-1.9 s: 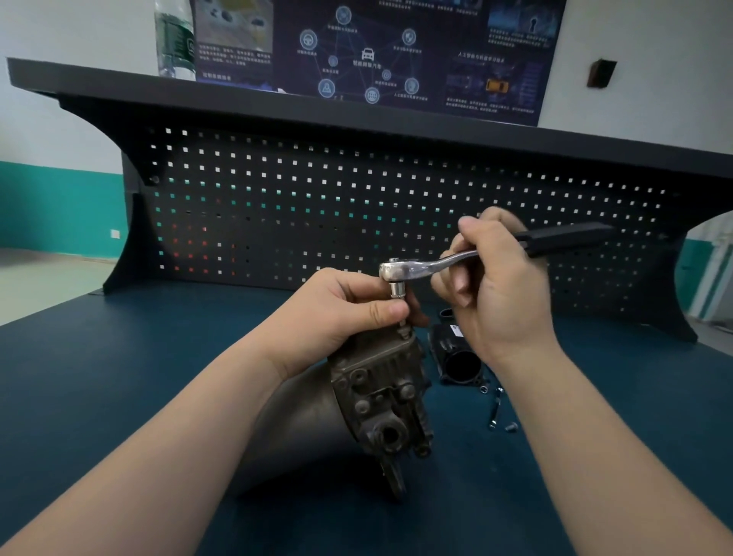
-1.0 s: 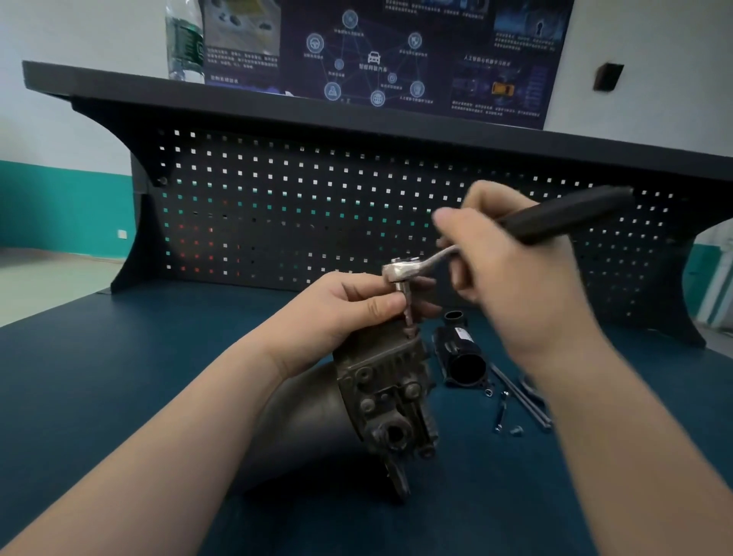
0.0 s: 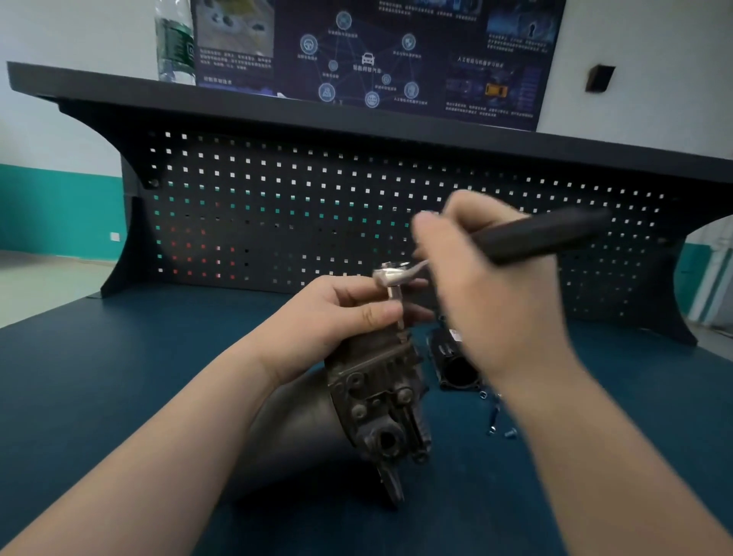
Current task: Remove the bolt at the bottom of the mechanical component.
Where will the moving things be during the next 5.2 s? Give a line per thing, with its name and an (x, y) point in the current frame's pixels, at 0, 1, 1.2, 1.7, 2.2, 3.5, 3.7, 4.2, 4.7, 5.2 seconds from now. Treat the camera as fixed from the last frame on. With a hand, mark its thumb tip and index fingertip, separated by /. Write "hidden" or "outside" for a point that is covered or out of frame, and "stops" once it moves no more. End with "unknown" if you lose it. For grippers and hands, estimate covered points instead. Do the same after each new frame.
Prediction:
ratchet wrench with black handle: (475, 245) (390, 317) (493, 239) (509, 246) (455, 278) (521, 312) (519, 272) (446, 289) (441, 294) (452, 292)
grey cylindrical motor assembly: (334, 413) (335, 414) (337, 413) (336, 414) (334, 411) (312, 405) (319, 406) (330, 404) (345, 409) (347, 408)
small steel bolt: (402, 337) (403, 337) (403, 337) (400, 328) (396, 319) hidden hidden hidden hidden hidden
left hand: (400, 315)/(420, 314) (417, 283)/(416, 288) (404, 313)/(426, 307) (411, 342)/(426, 316) (403, 301)/(420, 289) (403, 316)/(396, 310) (365, 291)/(332, 294) (328, 284)/(346, 287) (334, 253)/(367, 286) (341, 253)/(378, 291)
right hand: (405, 217)/(435, 271) (360, 257)/(389, 292) (441, 207)/(444, 251) (465, 176)/(452, 257) (394, 310)/(387, 305) (482, 307)/(508, 334) (504, 224)/(500, 278) (428, 273)/(430, 283) (423, 274)/(427, 279) (433, 272)/(448, 283)

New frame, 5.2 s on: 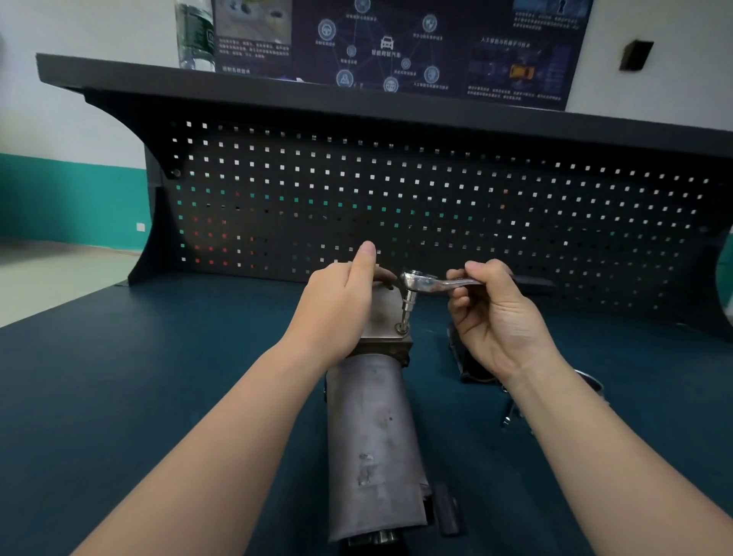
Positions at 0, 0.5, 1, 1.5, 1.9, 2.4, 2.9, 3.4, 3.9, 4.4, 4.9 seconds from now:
ratchet wrench with black handle: (479, 282) (483, 282) (479, 284) (473, 276) (463, 283) (495, 297) (487, 292) (499, 286) (470, 348) (443, 343) (510, 361)
left hand: (363, 241)/(400, 281) (399, 262)/(424, 267) (417, 311)/(432, 284) (433, 311)/(439, 312) (427, 310)/(432, 316) (415, 321)/(432, 309) (423, 315)/(434, 302) (416, 311)/(430, 305) (422, 309)/(433, 308) (404, 305)/(409, 296) (444, 366)/(430, 293)
right hand: (459, 262)/(475, 273) (463, 260)/(499, 285) (462, 268)/(456, 274) (462, 247)/(457, 265) (478, 236)/(482, 259) (489, 263)/(493, 291) (477, 281)/(488, 294) (483, 297)/(479, 289) (530, 361)/(512, 370) (410, 324)/(415, 320) (494, 345)/(484, 344)

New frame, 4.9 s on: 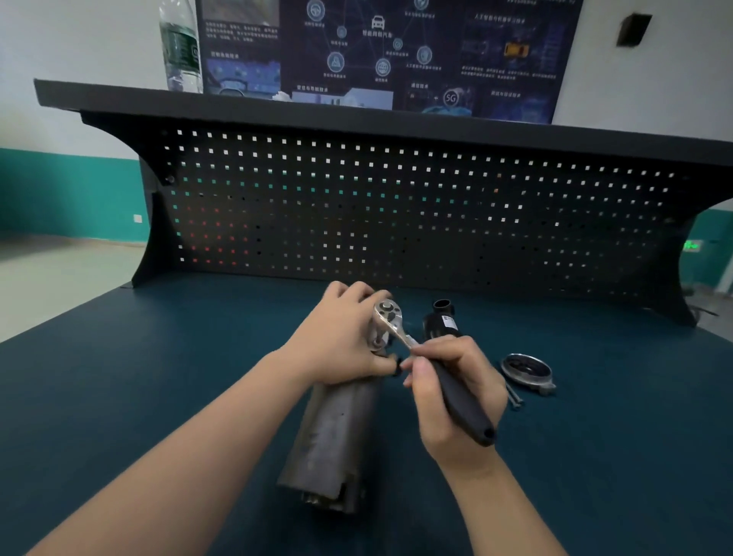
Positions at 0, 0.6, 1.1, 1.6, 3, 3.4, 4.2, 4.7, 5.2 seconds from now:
ratchet wrench with black handle: (429, 365) (498, 335) (485, 302) (484, 299) (484, 338) (486, 318) (473, 309) (454, 300) (460, 372)
grey cylindrical motor assembly: (344, 399) (363, 430) (375, 422) (373, 425) (373, 429) stops
left hand: (400, 363)/(392, 300) (433, 407)/(468, 323) (381, 365)/(423, 334) (380, 358)/(434, 340) (414, 353)/(429, 346) (421, 371)/(438, 354) (409, 354)/(428, 347) (409, 359)/(427, 342) (413, 360)/(430, 353)
right hand: (418, 353)/(411, 352) (491, 314)/(497, 325) (471, 286)/(505, 302) (472, 283)/(511, 299) (466, 314)/(490, 347) (465, 297)/(503, 319) (448, 290)/(486, 310) (430, 286)/(471, 295) (428, 332)/(459, 375)

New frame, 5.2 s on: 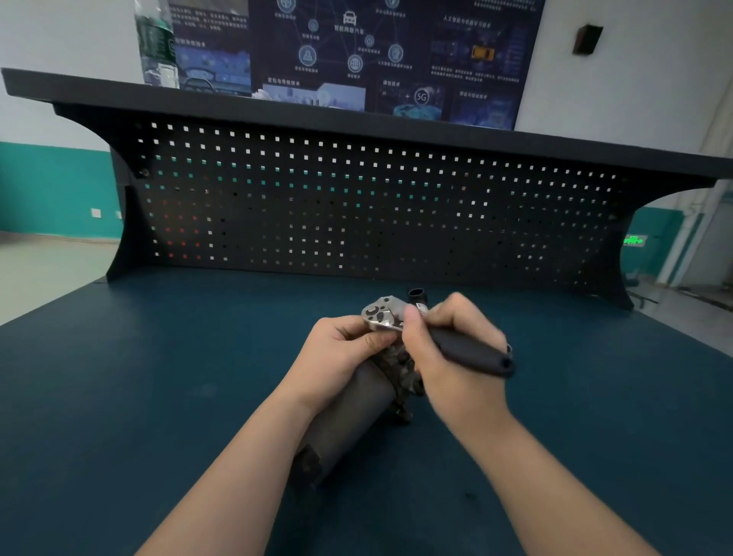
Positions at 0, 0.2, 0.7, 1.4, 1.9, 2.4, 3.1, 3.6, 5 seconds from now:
ratchet wrench with black handle: (433, 337) (450, 291) (447, 294) (449, 332) (436, 359) (406, 371) (385, 384) (435, 362) (454, 312)
left hand: (394, 333)/(408, 327) (395, 336)/(412, 325) (391, 332)/(406, 319) (390, 335)/(403, 326) (396, 335)/(406, 332) (404, 337)/(409, 332) (400, 340)/(407, 345) (405, 334)/(413, 332) (395, 330)/(410, 322)
right hand: (407, 306)/(432, 340) (426, 275)/(463, 287) (418, 277)/(458, 292) (425, 296)/(440, 334) (407, 316)/(414, 346) (398, 318)/(389, 362) (381, 337)/(379, 381) (408, 320)/(416, 351) (428, 286)/(452, 316)

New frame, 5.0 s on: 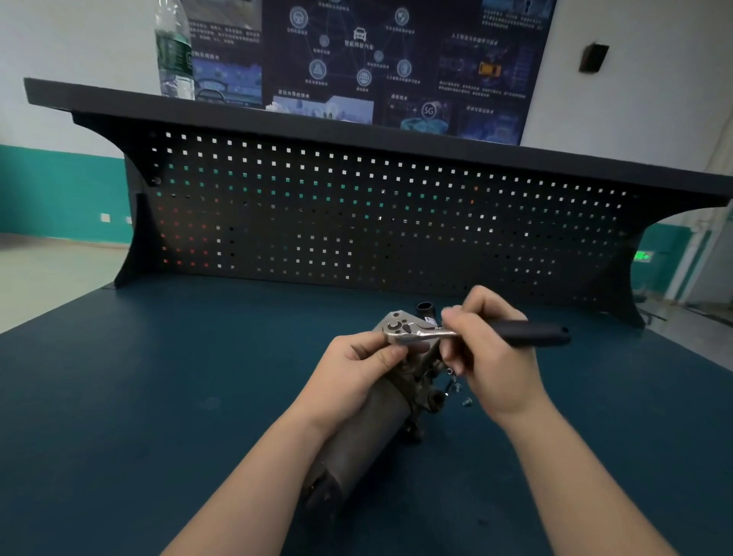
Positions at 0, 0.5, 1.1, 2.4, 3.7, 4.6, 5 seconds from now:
ratchet wrench with black handle: (472, 332) (472, 351) (470, 335) (481, 331) (440, 403) (479, 326) (483, 349)
left hand: (409, 347)/(425, 340) (412, 353)/(428, 348) (409, 353)/(426, 344) (420, 357)/(430, 341) (419, 354)/(426, 339) (417, 352)/(430, 335) (422, 358)/(431, 331)
right hand: (444, 304)/(470, 337) (429, 320)/(451, 358) (431, 311)/(458, 343) (462, 304)/(492, 333) (423, 364)/(431, 399) (455, 306)/(485, 328) (443, 322)/(465, 354)

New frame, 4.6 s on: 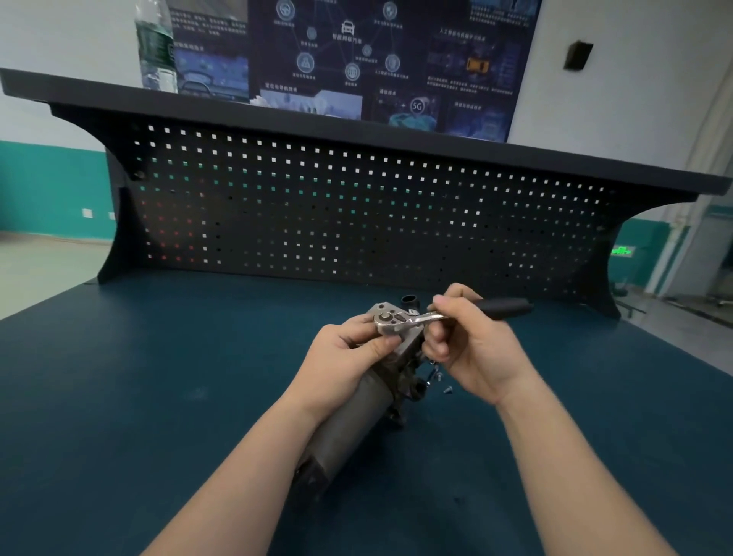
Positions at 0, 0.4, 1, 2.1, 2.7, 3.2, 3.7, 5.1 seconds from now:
ratchet wrench with black handle: (452, 313) (455, 334) (428, 350) (449, 304) (459, 325) (457, 318) (453, 327) (455, 298)
right hand: (431, 294)/(458, 314) (418, 309)/(437, 339) (396, 325)/(395, 337) (425, 288)/(449, 305) (431, 303)/(449, 330) (436, 298)/(447, 322) (420, 303)/(435, 331) (429, 283)/(454, 301)

